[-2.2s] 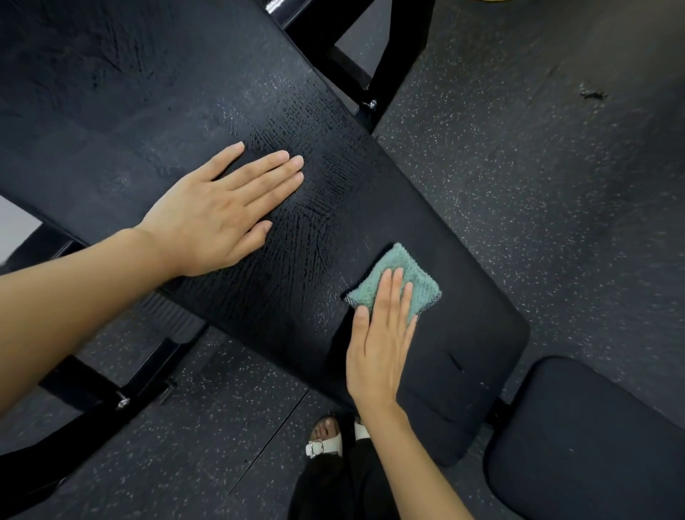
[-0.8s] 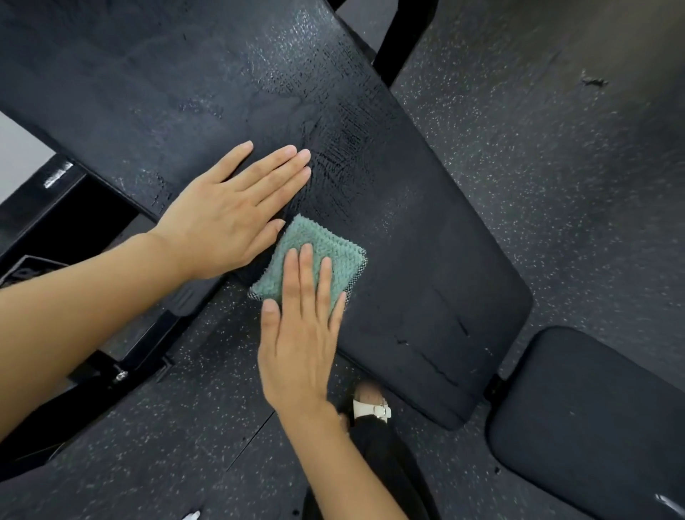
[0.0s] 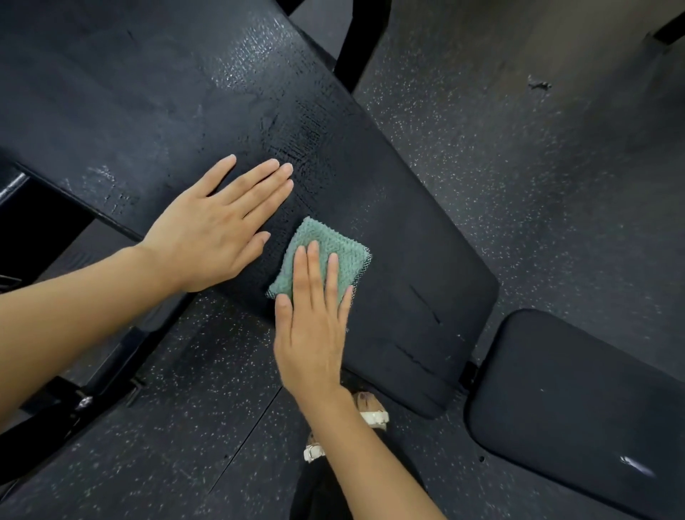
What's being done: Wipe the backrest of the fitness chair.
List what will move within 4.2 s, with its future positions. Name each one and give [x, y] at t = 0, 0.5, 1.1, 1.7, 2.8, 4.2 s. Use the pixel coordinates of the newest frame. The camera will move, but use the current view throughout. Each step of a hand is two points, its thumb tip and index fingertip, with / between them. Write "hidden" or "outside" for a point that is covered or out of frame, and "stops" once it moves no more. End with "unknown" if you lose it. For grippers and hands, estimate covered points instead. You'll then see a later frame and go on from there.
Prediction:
green cleaning cloth: [319, 264] [421, 279] [406, 259] [412, 193] [443, 227] [440, 221]
left hand: [270, 226]/[285, 171] [299, 229]/[311, 177] [333, 232]/[345, 182] [357, 228]/[371, 182] [380, 223]/[394, 179] [381, 223]/[396, 178]
right hand: [286, 290]/[305, 246] [401, 291]/[423, 266] [390, 285]/[401, 249] [390, 211]/[404, 179] [428, 248]/[441, 217] [415, 245]/[418, 215]

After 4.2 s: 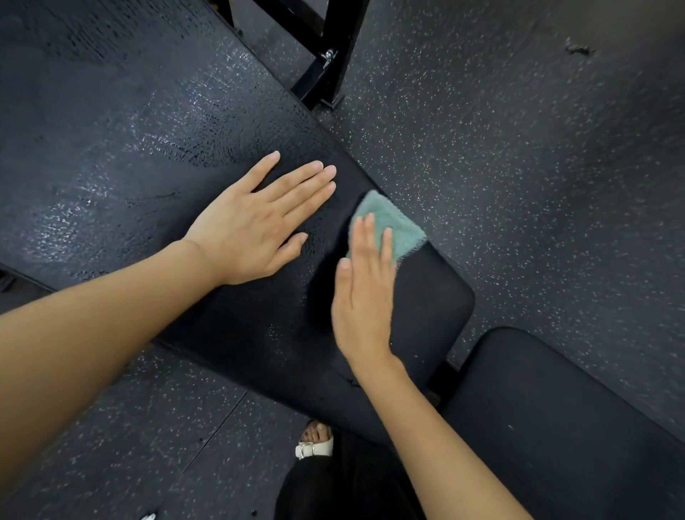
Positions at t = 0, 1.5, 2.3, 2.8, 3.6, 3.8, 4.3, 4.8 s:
green cleaning cloth: [385, 227] [354, 242] [296, 326] [299, 302] [339, 330] [337, 325] [413, 324] [413, 304]
left hand: [307, 229]/[329, 173] [305, 233]/[326, 179] [268, 271]/[291, 217] [260, 280]/[283, 227] [280, 292]/[307, 241] [290, 292]/[316, 242] [318, 293]/[343, 243] [339, 291]/[365, 243]
right hand: [349, 256]/[361, 219] [314, 269]/[337, 224] [271, 354]/[277, 308] [251, 323]/[282, 281] [292, 338]/[327, 302] [304, 351]/[323, 309] [380, 328]/[408, 303] [382, 321]/[404, 289]

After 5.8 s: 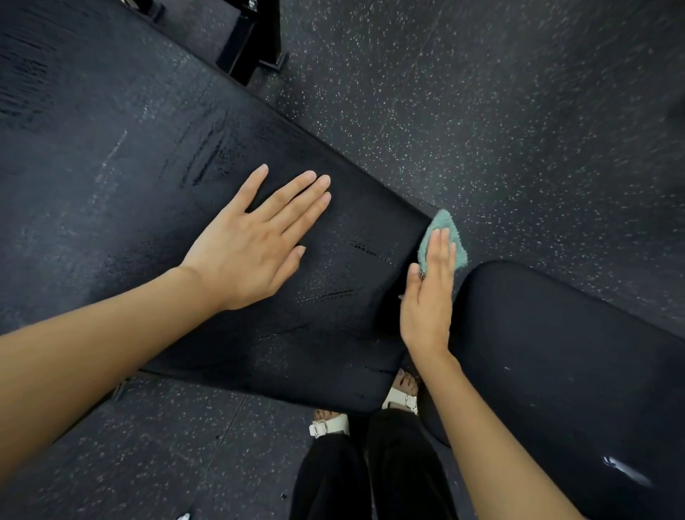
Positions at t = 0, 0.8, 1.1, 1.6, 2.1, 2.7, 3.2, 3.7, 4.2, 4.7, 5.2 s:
green cleaning cloth: [442, 244] [439, 239] [374, 199] [443, 245] [384, 257] [346, 271] [415, 308] [347, 311] [401, 338] [347, 339] [343, 362]
left hand: [307, 241]/[326, 184] [324, 239]/[338, 181] [325, 239]/[339, 182] [325, 238]/[339, 181] [323, 240]/[339, 183] [308, 271]/[324, 216] [292, 301]/[309, 243] [289, 306]/[307, 249] [291, 303]/[310, 248] [286, 315]/[303, 260] [270, 333]/[292, 278]
right hand: [416, 262]/[441, 229] [410, 255]/[437, 225] [334, 223]/[357, 180] [420, 266]/[442, 233] [353, 292]/[368, 247] [298, 297]/[322, 253] [385, 322]/[414, 291] [312, 341]/[331, 297] [365, 349]/[396, 317] [311, 373]/[329, 328] [297, 378]/[329, 339]

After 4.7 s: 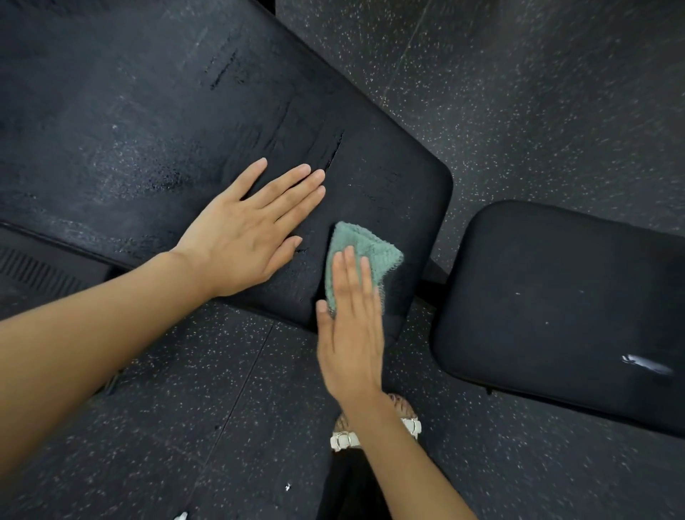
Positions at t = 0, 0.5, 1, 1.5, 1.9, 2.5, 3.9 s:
green cleaning cloth: [361, 262] [358, 281] [358, 290] [344, 269] [384, 274] [363, 253] [434, 167]
left hand: [301, 231]/[316, 178] [286, 247]/[307, 194] [283, 247]/[304, 196] [283, 247]/[304, 195] [284, 247]/[306, 195] [289, 246]/[307, 193] [349, 200]/[365, 153]
right hand: [326, 297]/[343, 253] [313, 297]/[343, 262] [322, 322]/[341, 279] [295, 284]/[325, 247] [353, 306]/[367, 265] [326, 285]/[342, 240] [401, 176]/[415, 154]

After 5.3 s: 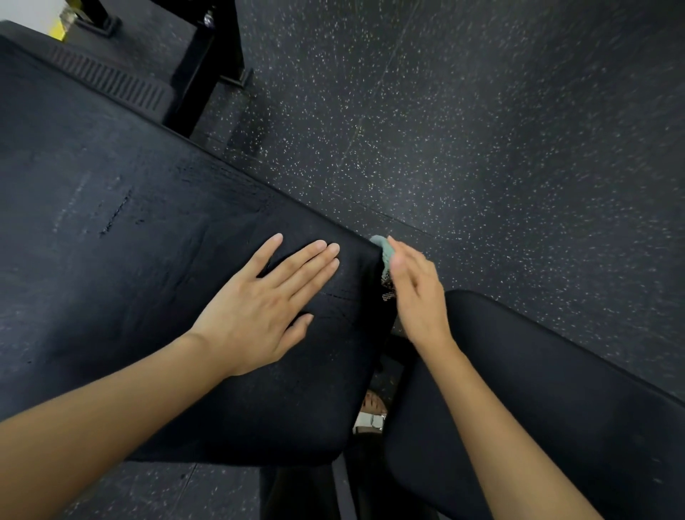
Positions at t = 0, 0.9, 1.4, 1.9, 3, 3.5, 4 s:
green cleaning cloth: [383, 261] [318, 196] [316, 225] [314, 222] [286, 199] [300, 219] [230, 182]
left hand: [311, 307]/[329, 251] [290, 312]/[310, 253] [295, 295]/[306, 240] [237, 225]/[209, 159] [230, 223]/[195, 154] [231, 222]/[196, 152] [232, 227]/[190, 159]
right hand: [398, 250]/[384, 237] [321, 207]/[307, 191] [319, 213]/[303, 192] [309, 236]/[295, 183] [289, 189]/[278, 174] [304, 220]/[282, 180] [226, 166]/[211, 130]

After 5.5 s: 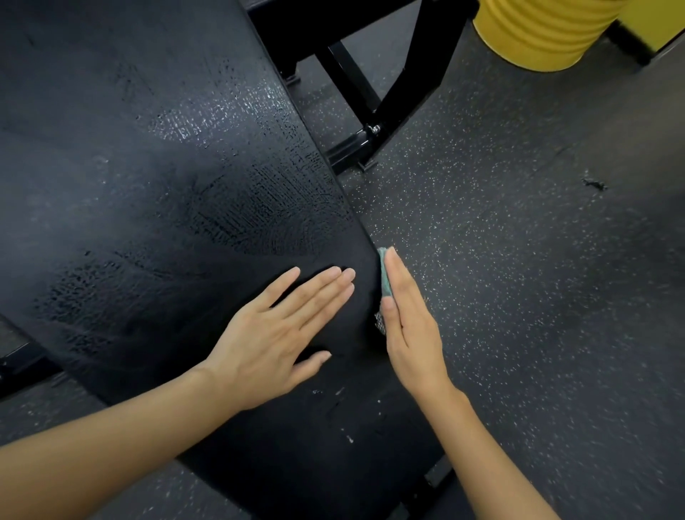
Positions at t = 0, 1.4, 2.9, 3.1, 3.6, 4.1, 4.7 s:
green cleaning cloth: [384, 284] [359, 238] [340, 206] [332, 184] [291, 108] [293, 111] [287, 117]
left hand: [327, 341]/[341, 275] [243, 208]/[266, 129] [223, 193]/[259, 115] [223, 192]/[259, 113] [223, 193]/[258, 114] [223, 196]/[257, 117] [222, 199]/[257, 120]
right hand: [386, 292]/[388, 249] [364, 225]/[360, 195] [342, 202]/[339, 159] [334, 175]/[332, 145] [290, 110]/[295, 75] [293, 106]/[290, 72] [288, 120]/[280, 70]

